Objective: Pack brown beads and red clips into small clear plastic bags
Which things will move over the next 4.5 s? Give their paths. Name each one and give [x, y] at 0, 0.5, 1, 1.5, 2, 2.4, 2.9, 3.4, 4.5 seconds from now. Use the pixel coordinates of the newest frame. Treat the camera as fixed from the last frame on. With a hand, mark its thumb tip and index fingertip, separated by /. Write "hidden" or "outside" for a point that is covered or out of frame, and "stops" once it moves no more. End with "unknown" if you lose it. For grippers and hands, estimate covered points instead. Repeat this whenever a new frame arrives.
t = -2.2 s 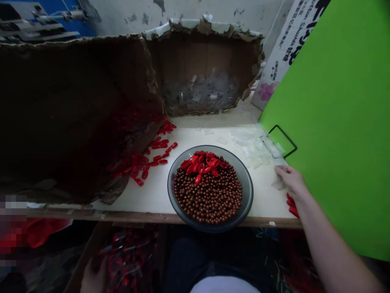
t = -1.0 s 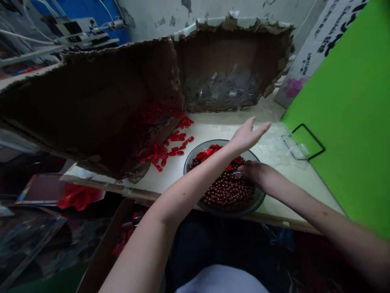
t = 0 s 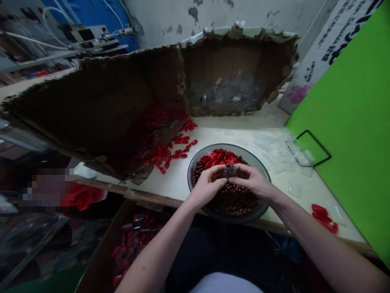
small clear plastic case: [230, 172] [232, 175] [232, 184] [225, 183] [225, 187] [204, 168] [204, 164] [220, 174] [221, 177]
left hand: [229, 179]/[233, 167] [232, 178]/[232, 171] [233, 187]/[234, 180] [224, 185]/[226, 177] [228, 187]/[229, 183] [206, 166]/[206, 162] [205, 165]/[205, 161] [225, 173]/[224, 169] [223, 170]/[224, 170]
right hand: [229, 180]/[225, 171] [243, 179]/[237, 164] [239, 188]/[240, 183] [239, 181]/[233, 171] [233, 189]/[232, 185] [238, 180]/[237, 178] [223, 169]/[223, 166] [232, 164]/[229, 159] [235, 169]/[229, 160]

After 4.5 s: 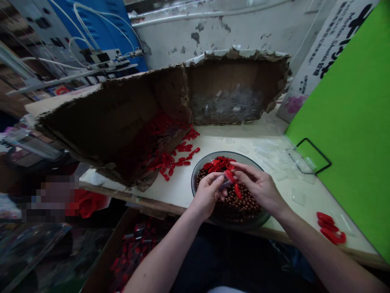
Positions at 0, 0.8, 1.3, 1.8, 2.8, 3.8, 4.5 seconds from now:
small clear plastic case: [224, 182] [240, 203] [191, 201] hidden hidden hidden hidden
red plastic cap: [229, 176] [248, 202] [198, 197] hidden hidden hidden hidden
small clear plastic case: [299, 197] [299, 197] hidden hidden [230, 181] [215, 178] [210, 174]
left hand: [226, 176]/[226, 176] [242, 188]/[235, 206] [187, 192]/[188, 207] [136, 225]/[138, 227] [211, 192]/[216, 180] [216, 179]/[214, 178] [211, 173]/[210, 173]
right hand: [237, 175]/[231, 167] [243, 161]/[222, 159] [285, 162]/[259, 157] [287, 185]/[293, 183] [231, 189]/[230, 184] [235, 174]/[232, 171] [221, 169]/[223, 168]

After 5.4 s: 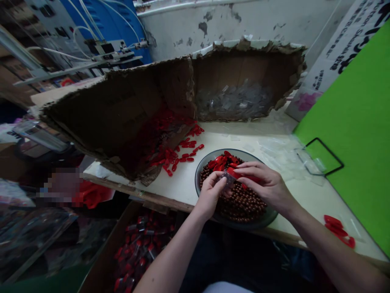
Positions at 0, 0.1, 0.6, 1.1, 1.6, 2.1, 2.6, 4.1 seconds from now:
small clear plastic case: [227, 181] [228, 183] [232, 181] [237, 184] [246, 203] [219, 203] hidden hidden
red plastic cap: [232, 173] [231, 172] [235, 174] [241, 176] [254, 202] [227, 201] [125, 238] hidden
left hand: [227, 178]/[227, 177] [228, 178]/[229, 178] [231, 178]/[234, 178] [238, 180]/[241, 182] [245, 185]/[241, 203] [217, 183]/[216, 202] [135, 231]/[131, 235] [216, 170]/[215, 165]
right hand: [241, 178]/[235, 171] [242, 179]/[235, 174] [246, 182]/[237, 171] [250, 180]/[241, 173] [246, 159]/[225, 164] [255, 153]/[238, 158] [236, 176]/[241, 177] [267, 163]/[265, 156]

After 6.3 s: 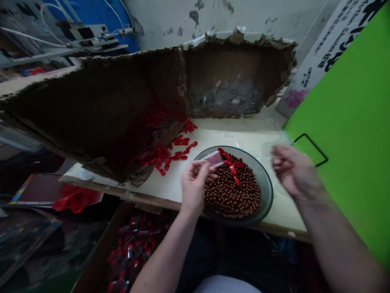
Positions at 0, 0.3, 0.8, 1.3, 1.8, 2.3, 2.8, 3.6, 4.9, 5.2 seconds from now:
small clear plastic case: [213, 160] [195, 157] [200, 161] [196, 160] [196, 161] [176, 182] [179, 169] hidden [234, 191] [234, 191]
small clear plastic case: [270, 149] [240, 177] [232, 181] [223, 186] [235, 178] [235, 180] [236, 183] [236, 175] [226, 171] [223, 176]
left hand: [209, 165]/[207, 166] [193, 161]/[190, 162] [199, 164]/[197, 164] [198, 163]/[194, 164] [198, 163]/[194, 159] [175, 183]/[174, 179] [179, 170]/[178, 167] [243, 183]/[238, 168] [219, 168]/[226, 165] [227, 173]/[226, 171]
right hand: [274, 150]/[270, 153] [240, 182]/[239, 180] [227, 185]/[223, 189] [224, 190]/[221, 184] [238, 178]/[232, 173] [233, 191]/[228, 195] [240, 184]/[234, 177] [246, 168]/[235, 164] unknown

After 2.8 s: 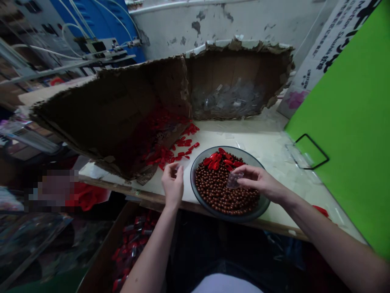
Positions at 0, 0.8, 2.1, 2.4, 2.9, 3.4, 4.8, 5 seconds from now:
small clear plastic case: [181, 167] hidden [231, 186] [231, 186] [231, 186] hidden hidden hidden
small clear plastic case: [234, 179] [233, 171] [223, 167] [221, 172] [220, 177] [226, 182] [223, 182] [224, 179]
red plastic cap: hidden hidden hidden [236, 161] [236, 177] [235, 180] [231, 178] [231, 176]
red plastic cap: hidden hidden hidden hidden [251, 173] [242, 171] [238, 169] [239, 168]
left hand: [181, 168]/[180, 165] [239, 179]/[236, 165] [217, 164]/[224, 161] [224, 169]/[224, 167] [229, 179]/[230, 174] [233, 186]/[235, 182] [231, 182]/[230, 182] [231, 180]/[230, 180]
right hand: [237, 180]/[233, 174] [243, 164]/[233, 161] unknown

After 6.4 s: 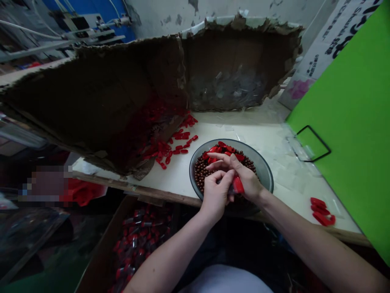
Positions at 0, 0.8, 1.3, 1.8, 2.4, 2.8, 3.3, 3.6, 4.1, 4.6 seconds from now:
small clear plastic case: hidden [235, 169] [232, 169] [227, 169] [227, 164] [224, 161] [210, 163] [212, 163] [223, 169] [218, 169]
red plastic cap: hidden hidden hidden hidden hidden hidden [243, 154] [244, 154] [229, 162] [224, 165]
right hand: [231, 154]/[208, 157] [238, 173]/[234, 171] [225, 178]/[220, 178] [228, 175]/[225, 167] [231, 171]/[228, 158] [228, 171]/[226, 155] [241, 157]/[239, 156] [242, 158]/[240, 157] [231, 165]/[227, 160] [224, 169]/[221, 165]

